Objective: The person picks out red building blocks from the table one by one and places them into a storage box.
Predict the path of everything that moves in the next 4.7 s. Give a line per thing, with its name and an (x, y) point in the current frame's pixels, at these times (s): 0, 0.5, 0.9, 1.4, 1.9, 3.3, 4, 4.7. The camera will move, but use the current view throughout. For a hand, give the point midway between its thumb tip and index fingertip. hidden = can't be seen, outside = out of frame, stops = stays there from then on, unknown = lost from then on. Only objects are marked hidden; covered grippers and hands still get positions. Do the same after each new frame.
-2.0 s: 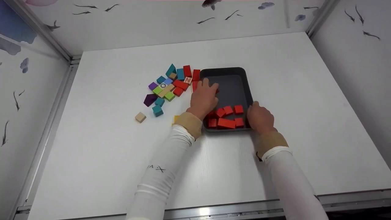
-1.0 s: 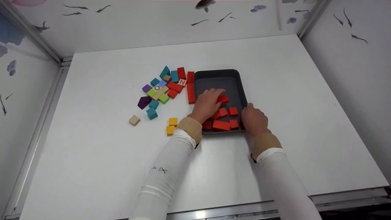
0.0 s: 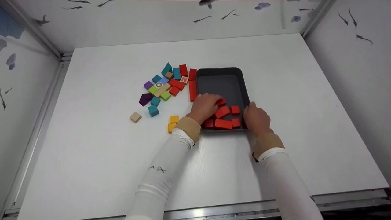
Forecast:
red rectangular block: (193, 94) (193, 94) (193, 94) (195, 96) (195, 97) (193, 102) (192, 102) (201, 91)
left hand: (223, 103) (213, 97) (196, 90) (200, 96) (200, 97) (197, 100) (196, 101) (207, 90)

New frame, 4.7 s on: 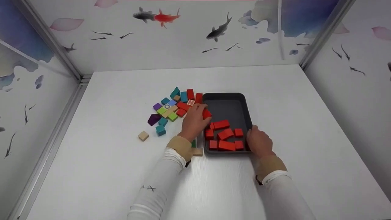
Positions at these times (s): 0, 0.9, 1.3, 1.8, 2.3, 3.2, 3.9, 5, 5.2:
red rectangular block: (206, 114) (234, 122) (237, 123) (238, 125) (234, 122) stops
small red block: (181, 112) (181, 112) (181, 112) (181, 112) (181, 112) hidden (184, 113) (192, 112) (198, 113)
left hand: (212, 113) (238, 121) (239, 121) (238, 123) (236, 123) (201, 110) (186, 113) (196, 112) (203, 109)

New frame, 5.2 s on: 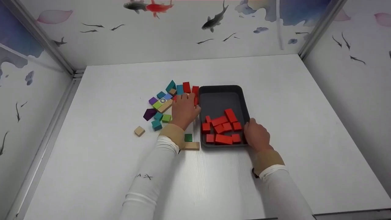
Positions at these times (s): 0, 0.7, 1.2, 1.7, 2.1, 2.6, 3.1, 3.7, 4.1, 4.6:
small red block: (194, 107) (215, 111) (214, 112) (212, 113) stops
red rectangular block: (175, 98) (175, 98) (175, 98) (175, 98) (175, 98) (181, 100) (185, 101) (179, 98) hidden hidden
left hand: (199, 102) (217, 112) (215, 115) (215, 105) (203, 99) (189, 99) (187, 101) (186, 104) (186, 104) (191, 99)

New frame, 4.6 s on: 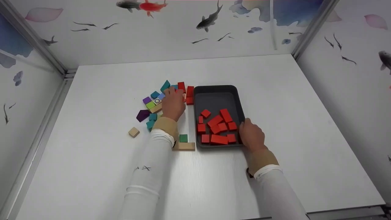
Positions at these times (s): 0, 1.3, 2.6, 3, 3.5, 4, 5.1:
left hand: (186, 99) (217, 104) (215, 109) (216, 109) (215, 105) (195, 96) (195, 107)

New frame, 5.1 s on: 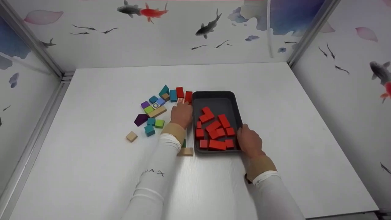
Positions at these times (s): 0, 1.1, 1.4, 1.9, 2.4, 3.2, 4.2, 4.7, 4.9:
left hand: (193, 112) (193, 109) (195, 106) (213, 104) (220, 107) (217, 113) (203, 97) (193, 101) (193, 101)

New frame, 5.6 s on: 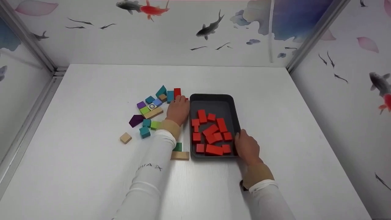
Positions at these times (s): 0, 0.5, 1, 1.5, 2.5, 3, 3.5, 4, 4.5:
red rectangular block: (186, 100) hidden hidden hidden (235, 116) hidden hidden hidden (226, 119)
left hand: (189, 106) (189, 107) (190, 110) (190, 108) (233, 113) (234, 114) (231, 116) (232, 120) (215, 100)

